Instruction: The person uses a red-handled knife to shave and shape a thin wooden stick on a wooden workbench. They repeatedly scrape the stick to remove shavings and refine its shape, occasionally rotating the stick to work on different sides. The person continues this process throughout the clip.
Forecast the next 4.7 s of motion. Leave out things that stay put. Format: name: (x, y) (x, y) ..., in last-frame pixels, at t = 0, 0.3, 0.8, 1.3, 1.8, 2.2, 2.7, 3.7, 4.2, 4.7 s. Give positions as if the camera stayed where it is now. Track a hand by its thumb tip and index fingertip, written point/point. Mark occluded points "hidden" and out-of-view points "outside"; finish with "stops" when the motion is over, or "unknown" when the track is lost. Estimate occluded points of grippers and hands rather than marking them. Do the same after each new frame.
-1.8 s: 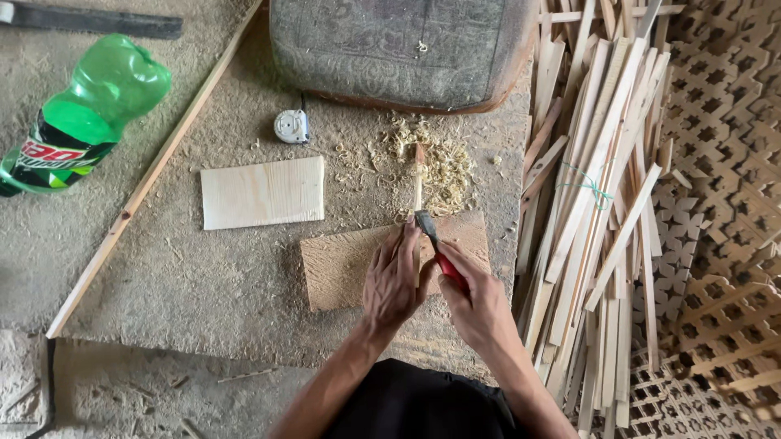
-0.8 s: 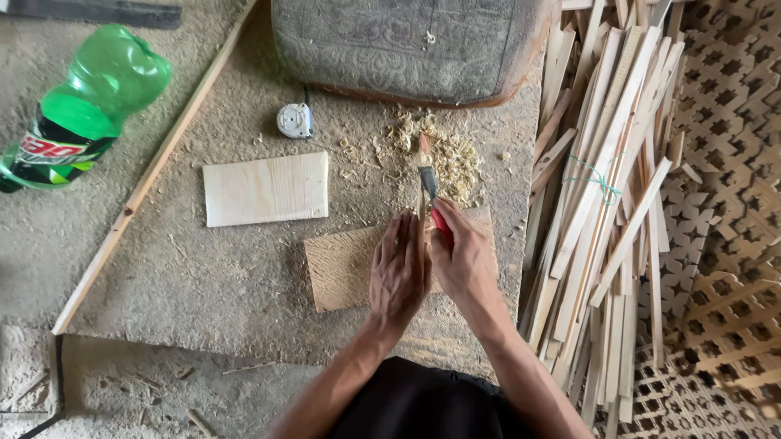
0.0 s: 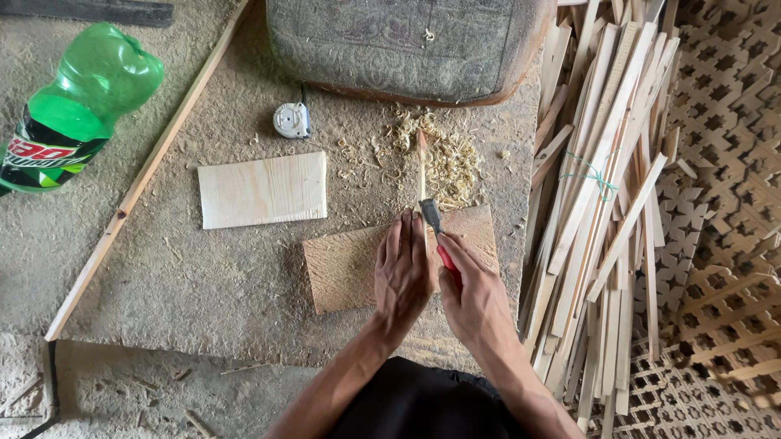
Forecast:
red-handled knife: (442, 248) (441, 246) (431, 217) (431, 250) (436, 207) (440, 247) (435, 244) (433, 239) stops
right hand: (442, 272)/(444, 234) (443, 270)/(437, 234) (435, 242)/(425, 206) (432, 276)/(433, 239) (437, 224)/(436, 194) (443, 274)/(443, 236) (438, 267)/(435, 234) (436, 260)/(435, 225) (432, 260)/(427, 224) (429, 259)/(427, 223)

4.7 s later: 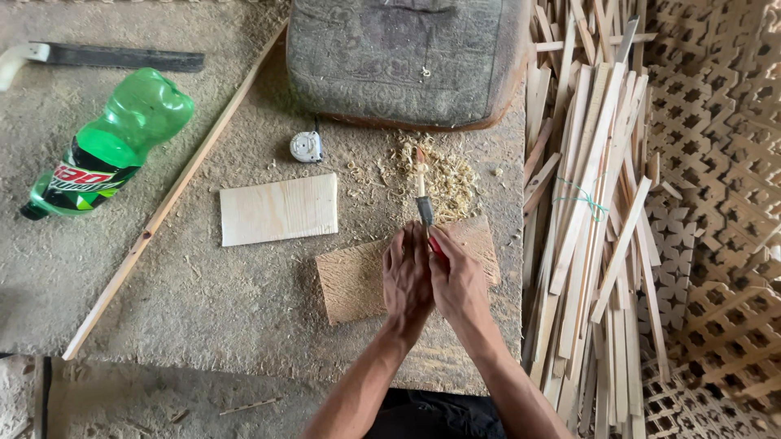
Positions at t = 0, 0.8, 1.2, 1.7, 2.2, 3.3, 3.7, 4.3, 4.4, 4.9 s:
red-handled knife: (433, 243) (435, 245) (438, 225) (437, 242) (435, 214) (433, 234) (430, 207) (469, 297) (464, 298) (448, 271)
thin wooden stick: (422, 201) (422, 201) (425, 203) (422, 200) (424, 201) (422, 195) (420, 195) (412, 207) (407, 211) (408, 213)
left hand: (432, 256)/(419, 227) (428, 255)/(419, 226) (429, 254)/(420, 228) (427, 252)/(418, 225) (434, 253)/(419, 224) (429, 251)/(419, 224) (430, 253)/(417, 220) (419, 250)/(419, 227) (422, 255)/(409, 220) (415, 251)/(402, 221)
right hand: (432, 262)/(429, 230) (438, 265)/(430, 231) (442, 239)/(435, 216) (438, 260)/(433, 231) (436, 229)/(431, 200) (438, 251)/(433, 225) (433, 221)/(423, 195) (455, 340)/(475, 286) (459, 349)/(471, 286) (437, 307)/(458, 259)

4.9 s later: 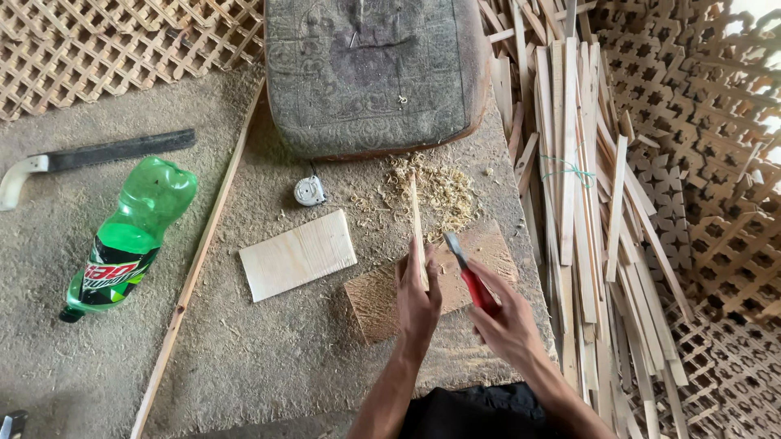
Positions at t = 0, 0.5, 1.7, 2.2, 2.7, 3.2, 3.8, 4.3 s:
red-handled knife: (467, 274) (442, 247) (448, 245) (441, 224) (446, 247) (444, 239) (443, 243) (450, 229)
thin wooden stick: (417, 230) (421, 218) (428, 211) (430, 215) stops
left hand: (433, 264)/(413, 239) (441, 261)/(423, 239) (439, 257)/(427, 236) stops
right hand: (466, 310)/(474, 262) (444, 270)/(440, 240) (452, 267)/(448, 240) (440, 242)/(436, 215) (447, 265)/(440, 238) (447, 255)/(440, 230) (446, 257)/(440, 231) (447, 243)/(440, 220)

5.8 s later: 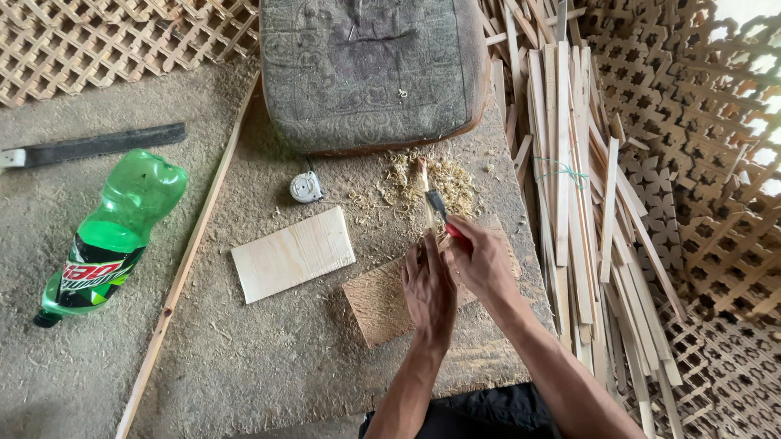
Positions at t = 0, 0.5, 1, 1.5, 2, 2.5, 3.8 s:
left hand: (439, 255)/(428, 234) (439, 254)/(428, 232) (441, 252)/(427, 230) (459, 258)/(432, 231) (434, 271)/(433, 231) (437, 253)/(425, 230) (439, 251)/(429, 240)
right hand: (456, 244)/(448, 220) (453, 247)/(445, 226) (447, 231)/(434, 208) (447, 260)/(441, 235) (454, 244)/(445, 221) (447, 231)/(442, 211) (452, 255)/(444, 233)

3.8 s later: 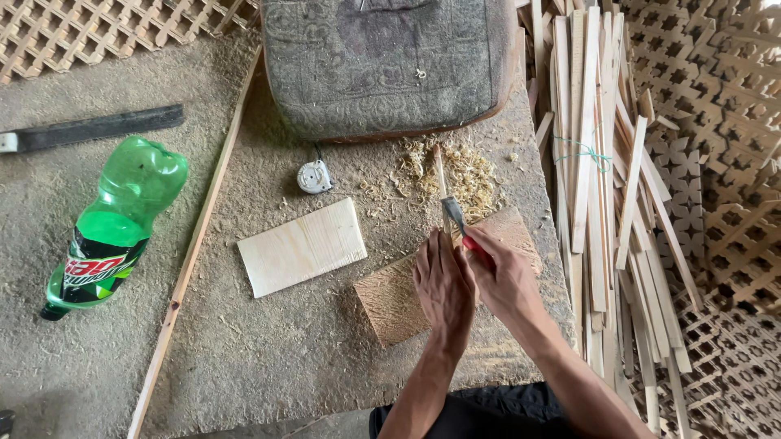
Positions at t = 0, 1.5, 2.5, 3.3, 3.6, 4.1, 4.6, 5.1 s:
red-handled knife: (466, 239) (465, 234) (469, 241) (452, 195) (469, 235) (467, 226) (467, 226) (468, 243)
right hand: (473, 259)/(464, 233) (469, 250)/(461, 224) (473, 261)/(463, 231) (455, 205)/(446, 187) (476, 253)/(462, 226) (471, 244)/(463, 217) (474, 237)/(466, 218) (474, 253)/(467, 231)

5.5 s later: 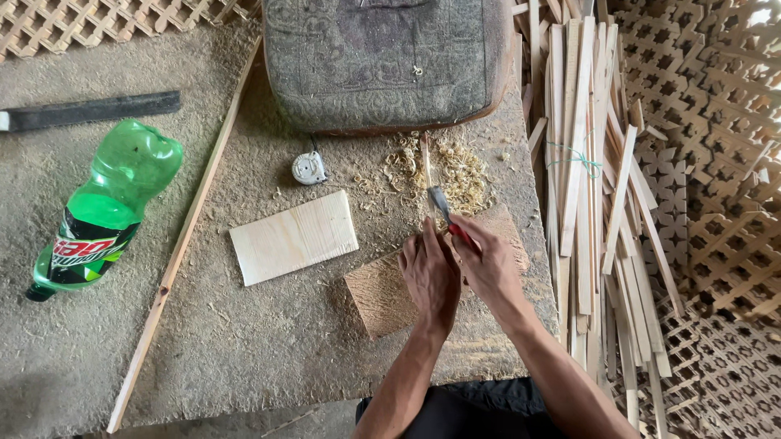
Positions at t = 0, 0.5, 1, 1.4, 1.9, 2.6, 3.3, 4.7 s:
red-handled knife: (453, 227) (454, 219) (451, 220) (446, 209) (457, 218) (455, 216) (517, 307) (453, 267)
thin wooden stick: (430, 190) (430, 186) (431, 185) (432, 193) (434, 191) (438, 196) (409, 260) (420, 234)
left hand: (439, 238)/(430, 223) (440, 238)/(430, 223) (441, 235)/(432, 222) (443, 236)/(435, 225) (442, 236)/(435, 222) (447, 241)/(439, 226) (400, 299)/(392, 276) (431, 281)/(444, 316)
right hand: (460, 239)/(453, 219) (462, 233)/(453, 212) (458, 235)/(448, 213) (452, 222)/(445, 201) (462, 229)/(456, 208) (458, 226)/(454, 208) (519, 362)/(516, 312) (459, 292)/(446, 266)

